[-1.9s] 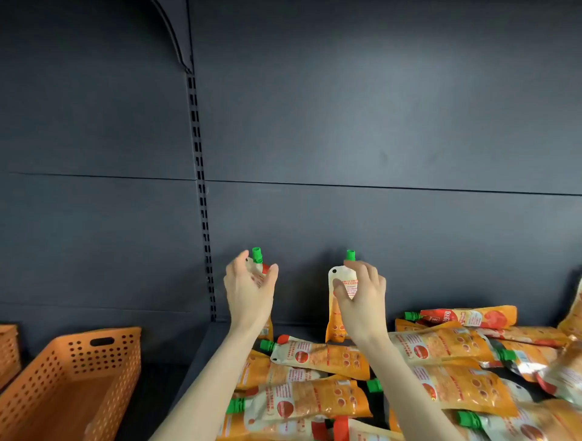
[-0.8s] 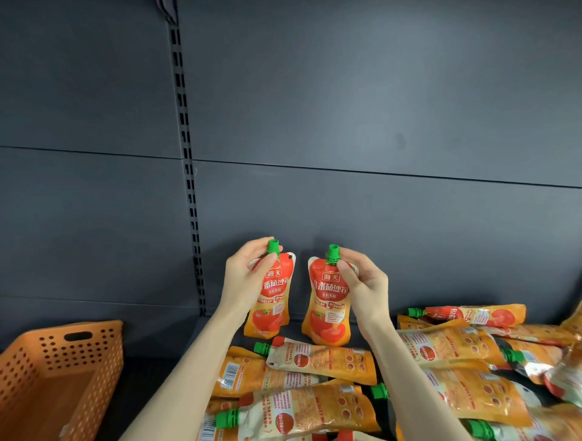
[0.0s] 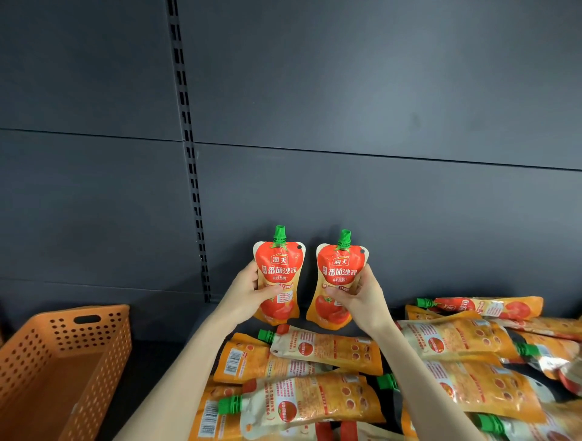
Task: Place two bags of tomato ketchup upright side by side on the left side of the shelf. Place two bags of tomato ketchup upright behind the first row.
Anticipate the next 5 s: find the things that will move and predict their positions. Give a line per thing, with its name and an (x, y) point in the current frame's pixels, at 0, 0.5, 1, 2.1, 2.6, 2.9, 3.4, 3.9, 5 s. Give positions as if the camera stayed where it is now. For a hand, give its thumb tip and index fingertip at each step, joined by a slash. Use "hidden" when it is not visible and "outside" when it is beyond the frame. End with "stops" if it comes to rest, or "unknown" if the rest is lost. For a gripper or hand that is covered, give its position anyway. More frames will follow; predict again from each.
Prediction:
red and orange ketchup pouch with green cap: (336, 284) (336, 286) (340, 270) stops
red and orange ketchup pouch with green cap: (309, 401) (309, 401) (309, 401) (312, 399) (292, 350) (292, 333) (293, 334) (286, 320) (287, 311)
red and orange ketchup pouch with green cap: (325, 349) (325, 349) (325, 349) (317, 359) (340, 325) (340, 350) (352, 356) (362, 338) (354, 320)
left hand: (285, 285)/(278, 261) (279, 288)/(263, 268) (301, 373)/(279, 346) (299, 393)/(261, 361) (294, 315)/(270, 279) (307, 316)/(301, 295) (286, 314)/(288, 308) (315, 311)/(292, 291) (307, 319)/(280, 287)
right hand: (325, 287)/(342, 261) (329, 292)/(350, 274) (331, 355)/(333, 330) (324, 366)/(333, 343) (352, 328)/(343, 327) (345, 339)/(342, 335) (349, 341)/(348, 319) (357, 326)/(359, 307) (352, 314)/(351, 293)

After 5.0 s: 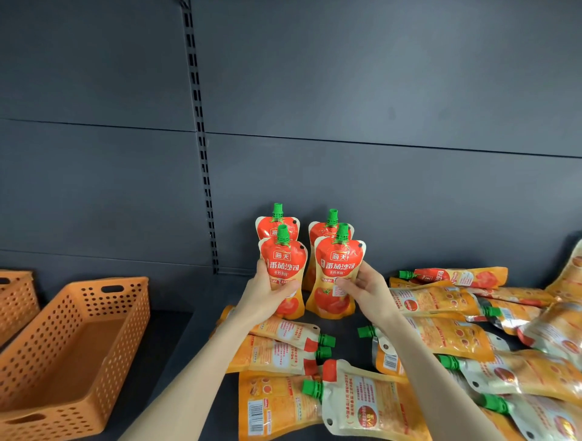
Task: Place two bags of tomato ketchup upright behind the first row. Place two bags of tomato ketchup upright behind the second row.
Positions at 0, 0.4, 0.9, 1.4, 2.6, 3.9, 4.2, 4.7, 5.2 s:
red and orange ketchup pouch with green cap: (282, 331) (282, 331) (282, 331) (282, 331) (275, 344) (242, 297) (251, 301) stops
red and orange ketchup pouch with green cap: (375, 403) (375, 403) (375, 403) (375, 403) (375, 381) (310, 302) (310, 307) (319, 314) (320, 315)
left hand: (300, 280)/(277, 256) (299, 292)/(280, 269) (289, 301)/(268, 280) (315, 387)/(299, 347) (297, 344)/(285, 332) (244, 276)/(243, 261) (254, 282)/(252, 267) (250, 273)/(247, 265) (252, 275)/(248, 260)
right hand: (337, 276)/(337, 260) (330, 290)/(343, 267) (336, 298)/(353, 273) (339, 401)/(341, 354) (337, 342)/(354, 323) (308, 270)/(320, 259) (309, 261)/(306, 258) (307, 269)/(300, 258) (309, 269)/(301, 256)

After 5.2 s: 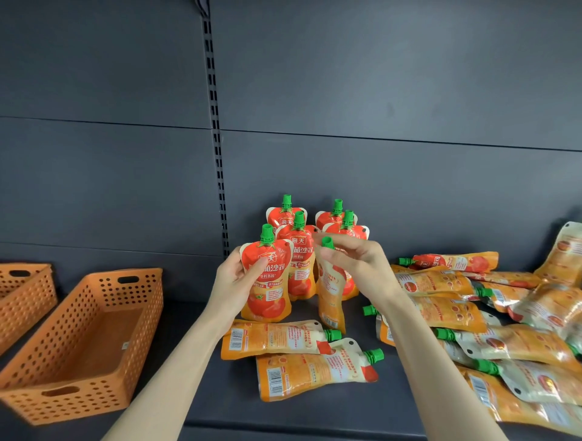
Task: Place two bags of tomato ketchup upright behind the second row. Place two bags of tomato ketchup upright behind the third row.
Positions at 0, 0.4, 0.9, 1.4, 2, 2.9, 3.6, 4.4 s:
red and orange ketchup pouch with green cap: (267, 279) (263, 279) (256, 276) (258, 275) (252, 264) stops
red and orange ketchup pouch with green cap: (331, 287) (316, 280) (305, 275) (307, 275) (312, 261) stops
red and orange ketchup pouch with green cap: (276, 339) (276, 339) (276, 339) (276, 339) (276, 339) (334, 378) (302, 319) (279, 308)
red and orange ketchup pouch with green cap: (314, 371) (314, 371) (314, 371) (314, 371) (314, 371) (370, 410) (360, 328) (337, 307)
left hand: (268, 255)/(263, 243) (262, 256)/(262, 245) (259, 260)/(255, 244) (262, 263)/(256, 245) (302, 331)/(288, 305) (346, 385)/(318, 372) (283, 300)/(304, 304) (290, 338)/(273, 305)
right hand: (321, 247)/(312, 236) (312, 225)/(320, 227) (300, 232)/(310, 229) (307, 243)/(318, 221) (333, 303)/(336, 292) (387, 406)/(396, 385) (343, 292)/(339, 264) (327, 338)/(347, 320)

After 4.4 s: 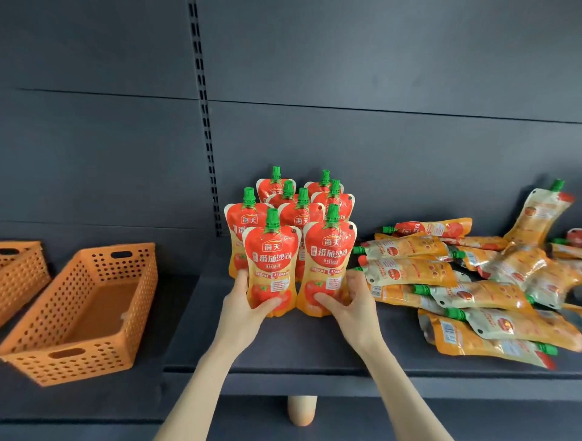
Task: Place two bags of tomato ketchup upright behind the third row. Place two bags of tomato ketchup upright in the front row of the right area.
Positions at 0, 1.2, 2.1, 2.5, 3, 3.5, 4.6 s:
red and orange ketchup pouch with green cap: (432, 228) (432, 228) (432, 228) (432, 228) (426, 221) (438, 211) (485, 193)
red and orange ketchup pouch with green cap: hidden hidden (435, 251) (435, 251) (418, 242) (429, 237) (443, 213)
left hand: (283, 295)/(266, 267) (270, 312)/(253, 287) (442, 243)/(436, 237) (414, 225)/(387, 218) (425, 230)/(391, 237) (417, 223)/(410, 223) (427, 212)/(429, 215)
right hand: (316, 295)/(334, 279) (342, 299)/(351, 279) (496, 241)/(484, 235) (443, 219)/(439, 211) (440, 213)/(437, 212) (452, 209)/(446, 207) (494, 192)/(482, 199)

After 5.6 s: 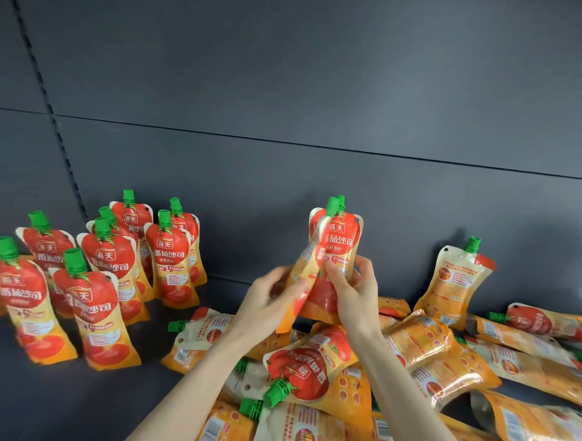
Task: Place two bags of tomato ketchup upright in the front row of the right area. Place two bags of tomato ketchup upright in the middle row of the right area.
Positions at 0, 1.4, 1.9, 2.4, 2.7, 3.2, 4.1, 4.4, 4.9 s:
red and orange ketchup pouch with green cap: (335, 262) (273, 263) (270, 262) (267, 257) stops
red and orange ketchup pouch with green cap: (305, 271) (232, 263) (226, 262) (224, 254) stops
red and orange ketchup pouch with green cap: (311, 362) (311, 362) (311, 362) (311, 362) (311, 362) (311, 364) (313, 338) (313, 331) (304, 327)
red and orange ketchup pouch with green cap: (232, 335) (232, 335) (232, 335) (232, 335) (232, 335) (235, 343) (242, 343) (256, 327) (253, 318)
left hand: (310, 277)/(311, 265) (244, 270)/(230, 248) (240, 274)/(218, 242) (245, 317)/(239, 295) (236, 337)/(227, 305) (230, 358)/(218, 332) (237, 306)/(256, 315) (264, 294)/(268, 286) (259, 274)/(259, 263)
right hand: (330, 258)/(337, 255) (273, 273)/(288, 255) (272, 274)/(290, 258) (291, 317)/(296, 305) (285, 395)/(286, 352) (288, 403)/(290, 351) (326, 299)/(311, 306) (309, 313)/(303, 302) (322, 298)/(297, 286)

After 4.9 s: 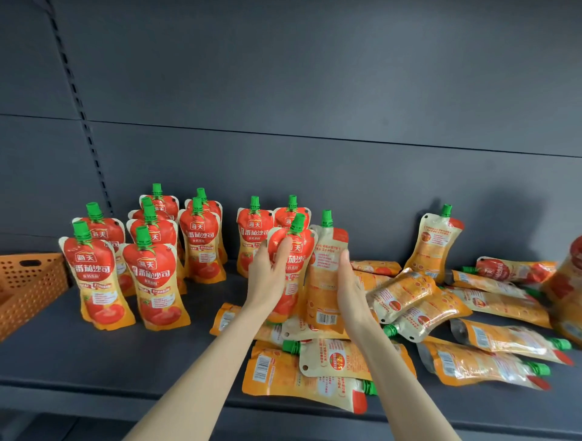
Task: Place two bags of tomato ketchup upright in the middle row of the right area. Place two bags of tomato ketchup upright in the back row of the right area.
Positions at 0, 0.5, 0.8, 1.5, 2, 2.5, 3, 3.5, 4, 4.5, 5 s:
red and orange ketchup pouch with green cap: (325, 277) (303, 278) (306, 261) (308, 252) stops
red and orange ketchup pouch with green cap: (286, 271) (274, 265) (255, 261) (240, 260) stops
red and orange ketchup pouch with green cap: (323, 330) (323, 330) (323, 330) (323, 330) (323, 330) (323, 330) (323, 330) (323, 315) (351, 282) (371, 279) (368, 286)
left hand: (290, 236)/(287, 230) (285, 252)/(285, 240) (261, 246)/(259, 234) (245, 246)/(236, 232) (253, 257)/(235, 235) (253, 261)/(234, 244) (280, 307)/(275, 284) (290, 313)/(284, 303) (318, 275)/(307, 254) (333, 323)/(330, 292) (321, 283)/(329, 283)
right hand: (341, 247)/(317, 245) (294, 255)/(299, 252) (308, 244)/(311, 242) (309, 241)/(315, 238) (303, 249)/(313, 242) (301, 252)/(314, 247) (322, 296)/(326, 284) (321, 327)/(327, 305) (351, 288)/(349, 285) (379, 278)/(367, 280) (385, 278)/(375, 275)

